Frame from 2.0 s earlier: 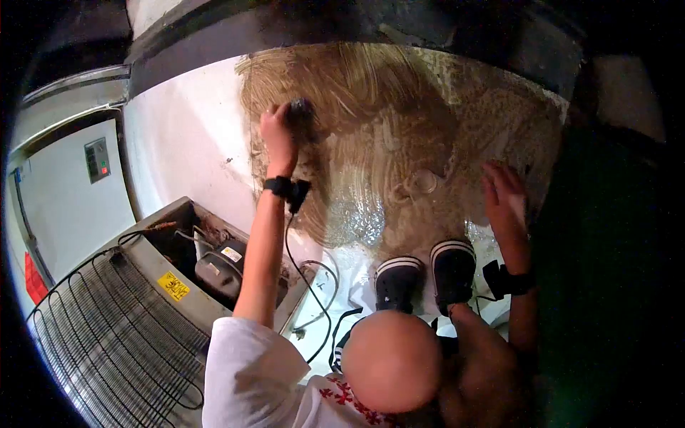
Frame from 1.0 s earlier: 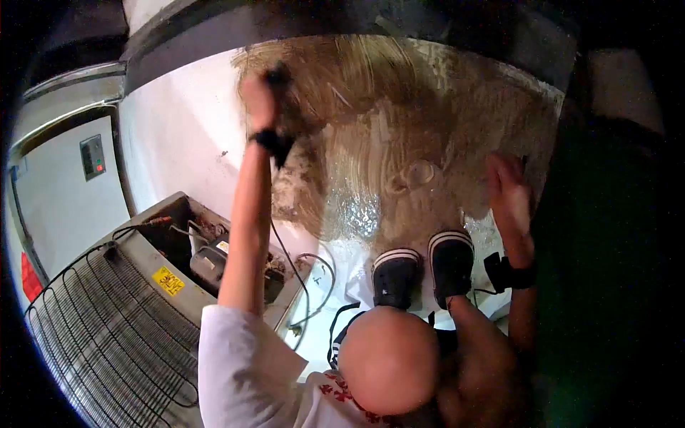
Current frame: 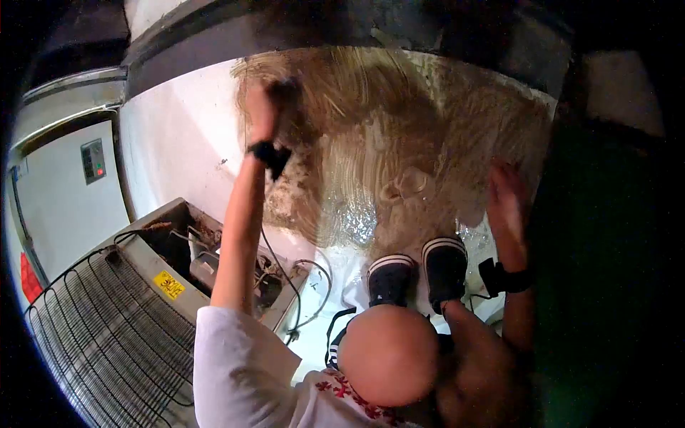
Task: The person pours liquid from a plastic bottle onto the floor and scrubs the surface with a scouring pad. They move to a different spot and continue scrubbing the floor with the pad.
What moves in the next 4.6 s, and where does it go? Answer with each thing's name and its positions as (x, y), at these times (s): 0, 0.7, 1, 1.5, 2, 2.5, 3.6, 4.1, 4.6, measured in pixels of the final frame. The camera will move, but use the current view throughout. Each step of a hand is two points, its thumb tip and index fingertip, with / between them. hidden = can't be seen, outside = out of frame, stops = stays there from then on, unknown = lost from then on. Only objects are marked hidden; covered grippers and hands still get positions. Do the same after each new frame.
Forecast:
steel wool scouring pad: (287, 91) (297, 109) (346, 145) (336, 167) (281, 137) (243, 113) (325, 145) (319, 138) (311, 115)
left hand: (276, 86)/(275, 84) (293, 109)/(291, 107) (336, 151)/(340, 138) (320, 170)/(322, 156) (275, 147)/(271, 134) (240, 122)/(239, 117) (319, 152)/(315, 142) (310, 142)/(309, 131) (309, 121)/(307, 113)
right hand: (491, 179)/(492, 165) (486, 179)/(485, 166) (475, 178)/(473, 165) (477, 182)/(475, 170) (467, 169)/(466, 157) (472, 176)/(471, 164) (474, 181)/(473, 170) (465, 192)/(465, 180) (458, 192)/(458, 180)

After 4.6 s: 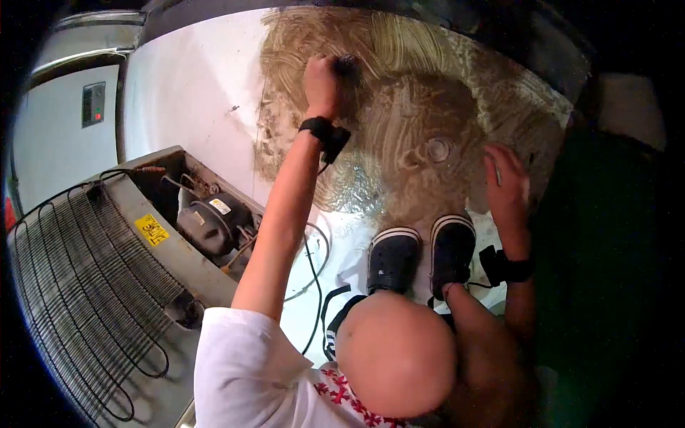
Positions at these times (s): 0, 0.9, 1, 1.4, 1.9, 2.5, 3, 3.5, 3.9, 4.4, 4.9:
steel wool scouring pad: (345, 66) (308, 74) (320, 101) (322, 91) (347, 128) (294, 100) (259, 80) (265, 71) (258, 74) (264, 100) (279, 115)
left hand: (341, 72)/(340, 65) (302, 91)/(303, 83) (311, 111)/(312, 100) (311, 102)/(313, 95) (335, 132)/(338, 120) (297, 109)/(295, 97) (255, 85)/(253, 83) (257, 76)/(260, 74) (252, 84)/(252, 78) (257, 108)/(259, 98) (269, 123)/(269, 112)
right hand: (488, 159)/(489, 148) (479, 160)/(479, 149) (477, 159)/(477, 147) (471, 155)/(471, 144) (486, 157)/(485, 146) (494, 158)/(494, 146) (485, 154)/(483, 142) (485, 148)/(484, 138) stops

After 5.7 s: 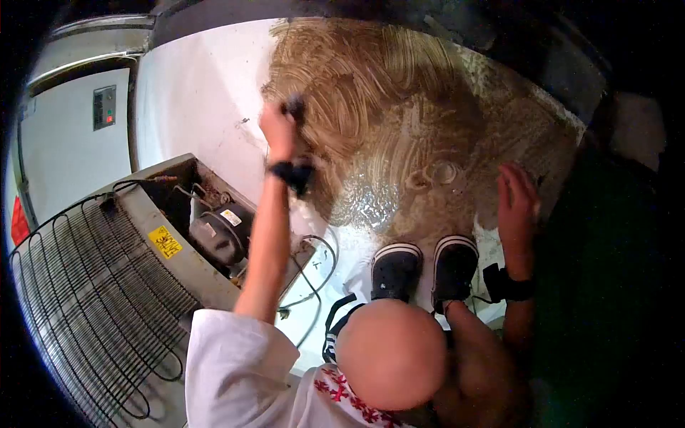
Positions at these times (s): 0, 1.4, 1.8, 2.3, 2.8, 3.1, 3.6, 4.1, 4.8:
steel wool scouring pad: (293, 106) (299, 129) (308, 135) (346, 179) (346, 176) (319, 151) (333, 171) (310, 145) (316, 158)
left hand: (285, 114)/(285, 106) (288, 130)/(286, 118) (299, 140)/(296, 130) (336, 187)/(336, 174) (338, 186)/(337, 174) (315, 162)/(313, 155) (325, 180)/(323, 171) (305, 155)/(303, 148) (310, 169)/(307, 162)
right hand: (502, 179)/(503, 167) (490, 172)/(489, 161) (494, 179)/(494, 166) (488, 179)/(488, 170) (475, 178)/(474, 167) (471, 180)/(470, 169) (469, 187)/(470, 176) (465, 188)/(466, 178) (459, 188)/(458, 176)

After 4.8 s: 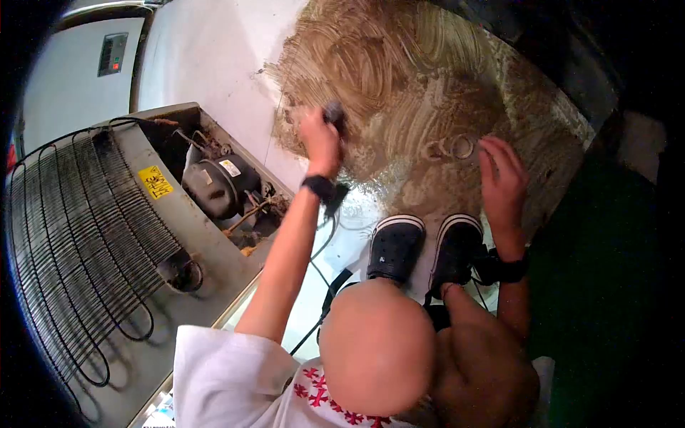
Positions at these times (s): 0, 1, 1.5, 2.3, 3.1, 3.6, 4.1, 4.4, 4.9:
steel wool scouring pad: (333, 113) (317, 105) (283, 88) (277, 87) (283, 90) (303, 91) (333, 110) (308, 74) (286, 108)
left hand: (325, 124)/(323, 117) (310, 109)/(311, 106) (281, 93)/(280, 96) (275, 96)/(272, 90) (280, 98)/(279, 93) (302, 99)/(301, 93) (324, 119)/(325, 111) (304, 80)/(305, 77) (289, 119)/(287, 112)
right hand: (485, 153)/(485, 141) (471, 148)/(472, 137) (473, 141)/(475, 130) (474, 138)/(475, 128) (479, 142)/(480, 131) (479, 146)/(480, 137) (485, 143)/(485, 133) (482, 147)/(480, 137) (492, 148)/(491, 139)

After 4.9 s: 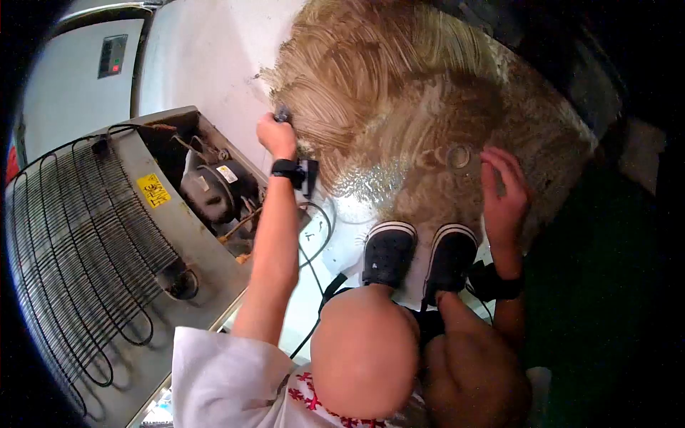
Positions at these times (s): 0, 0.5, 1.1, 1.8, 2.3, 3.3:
steel wool scouring pad: (281, 114) (286, 130) (277, 118) (288, 144) (285, 140) (264, 114)
left hand: (284, 126)/(283, 119) (282, 136)/(280, 130) (274, 124)/(273, 121) (284, 154)/(281, 148) (281, 148)/(277, 142) (264, 122)/(261, 119)
right hand: (486, 165)/(485, 154) (480, 153)/(478, 143) (465, 157)/(464, 146) (461, 156)/(460, 146) (468, 152)/(466, 142) (473, 159)/(472, 147)

